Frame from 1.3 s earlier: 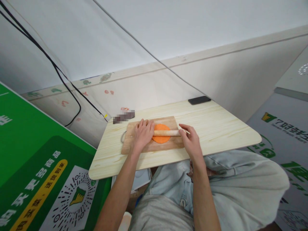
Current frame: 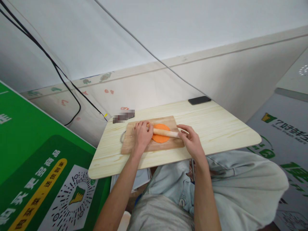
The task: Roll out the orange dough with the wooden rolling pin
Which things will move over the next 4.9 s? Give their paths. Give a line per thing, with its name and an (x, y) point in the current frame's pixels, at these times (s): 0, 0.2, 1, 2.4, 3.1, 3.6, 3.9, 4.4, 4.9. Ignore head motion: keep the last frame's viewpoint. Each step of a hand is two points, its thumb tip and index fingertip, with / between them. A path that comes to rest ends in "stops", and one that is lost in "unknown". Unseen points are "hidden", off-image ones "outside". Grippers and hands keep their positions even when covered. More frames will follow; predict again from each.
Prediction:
right hand: (179, 132)/(177, 127) (180, 128)/(178, 125) (178, 136)/(175, 127) (179, 124)/(178, 123) (178, 135)/(174, 133) (178, 131)/(174, 129) (178, 136)/(174, 134) (177, 138)/(173, 136) (179, 129)/(175, 129)

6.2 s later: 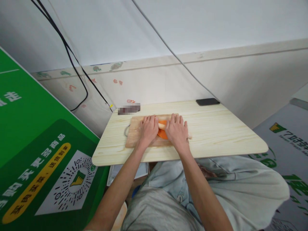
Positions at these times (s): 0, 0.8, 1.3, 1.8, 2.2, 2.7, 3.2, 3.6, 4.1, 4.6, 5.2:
wooden rolling pin: (165, 128) (166, 126) (164, 131) (163, 134) (163, 137) (163, 137) (164, 131) (165, 127) (165, 127) (167, 128) (169, 127)
left hand: (155, 118)/(157, 118) (154, 118)/(155, 116) (147, 118)/(149, 115) (147, 123)/(151, 119) (147, 128)/(153, 123) (146, 127)/(152, 122) (156, 120)/(157, 118) (157, 118)/(157, 118) (156, 119)/(157, 120) (161, 121)/(161, 118) (173, 135)/(171, 115)
right hand: (169, 120)/(173, 114) (169, 116)/(173, 111) (165, 125)/(171, 117) (163, 132)/(169, 123) (163, 139)/(166, 127) (160, 136)/(166, 125) (163, 124)/(167, 117) (165, 117)/(167, 113) (166, 119)/(166, 116) (177, 131)/(176, 126) (179, 131)/(177, 126)

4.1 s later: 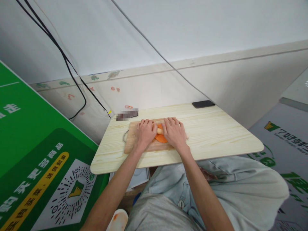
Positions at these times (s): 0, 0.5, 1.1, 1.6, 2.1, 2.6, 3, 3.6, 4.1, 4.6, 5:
wooden rolling pin: (163, 132) (164, 132) (167, 131) (167, 130) (167, 131) (167, 131) (167, 131) (167, 130) (166, 133) (165, 137) (164, 139)
left hand: (154, 124)/(154, 125) (159, 125)/(159, 122) (171, 138)/(167, 119) (171, 140)/(169, 119) (171, 139)/(167, 120) (170, 139)/(168, 122) (170, 138)/(170, 124) (157, 125)/(158, 124) (155, 131)/(156, 126) (153, 138)/(155, 131) (152, 142)/(154, 134)
right hand: (163, 123)/(163, 120) (175, 134)/(173, 130) (176, 134)/(174, 130) (176, 134)/(175, 130) (176, 134)/(174, 130) (176, 134)/(175, 129) (177, 134)/(175, 129) (181, 129)/(176, 125) (182, 135)/(176, 132) (182, 142)/(176, 139) (182, 142)/(178, 143)

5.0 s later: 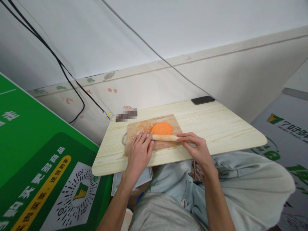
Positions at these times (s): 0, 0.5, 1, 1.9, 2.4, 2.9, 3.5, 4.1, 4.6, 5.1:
wooden rolling pin: (164, 138) (164, 134) (164, 138) (164, 138) (164, 133) (163, 137) (165, 133) (164, 129) (164, 136) (164, 130)
left hand: (151, 141)/(153, 133) (154, 135)/(154, 128) (152, 142)/(154, 133) (152, 141)/(154, 133) (154, 134)/(154, 127) (153, 141)/(153, 132) (154, 132)/(155, 127) (155, 129)/(154, 125) (154, 137)/(154, 130) (155, 128)/(155, 125)
right hand: (182, 140)/(177, 141) (181, 133)/(176, 132) (182, 139)/(177, 136) (182, 139)/(176, 133) (181, 131)/(176, 128) (181, 137)/(177, 132) (181, 127)/(177, 125) (177, 123)/(175, 123) (180, 132)/(176, 127) (176, 123)/(174, 122)

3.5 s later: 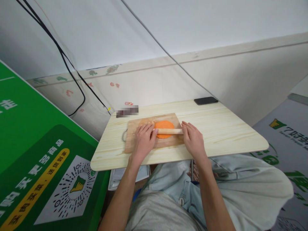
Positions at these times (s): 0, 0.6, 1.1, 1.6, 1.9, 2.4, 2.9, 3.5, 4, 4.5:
left hand: (155, 130)/(156, 125) (156, 127)/(156, 123) (155, 135)/(155, 128) (157, 126)/(157, 123) (157, 134)/(157, 128) (157, 128)/(157, 123) (158, 139)/(157, 130) (157, 131)/(156, 126) stops
right hand: (183, 127)/(179, 124) (179, 123)/(177, 122) (182, 132)/(178, 127) (178, 122)/(176, 122) (179, 130)/(179, 125) (176, 121)/(174, 119) (179, 129)/(176, 123) (176, 123)/(174, 122) (178, 130)/(177, 125) (179, 131)/(178, 125)

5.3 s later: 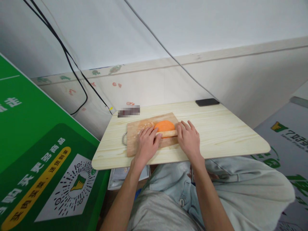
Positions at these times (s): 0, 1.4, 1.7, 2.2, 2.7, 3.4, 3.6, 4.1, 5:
left hand: (159, 134)/(159, 129) (156, 132)/(158, 127) (156, 131)/(157, 126) (154, 129)/(156, 126) (146, 126)/(151, 125) (146, 127)/(149, 124) (146, 127)/(148, 124) (146, 128)/(149, 125) (145, 131)/(149, 126)

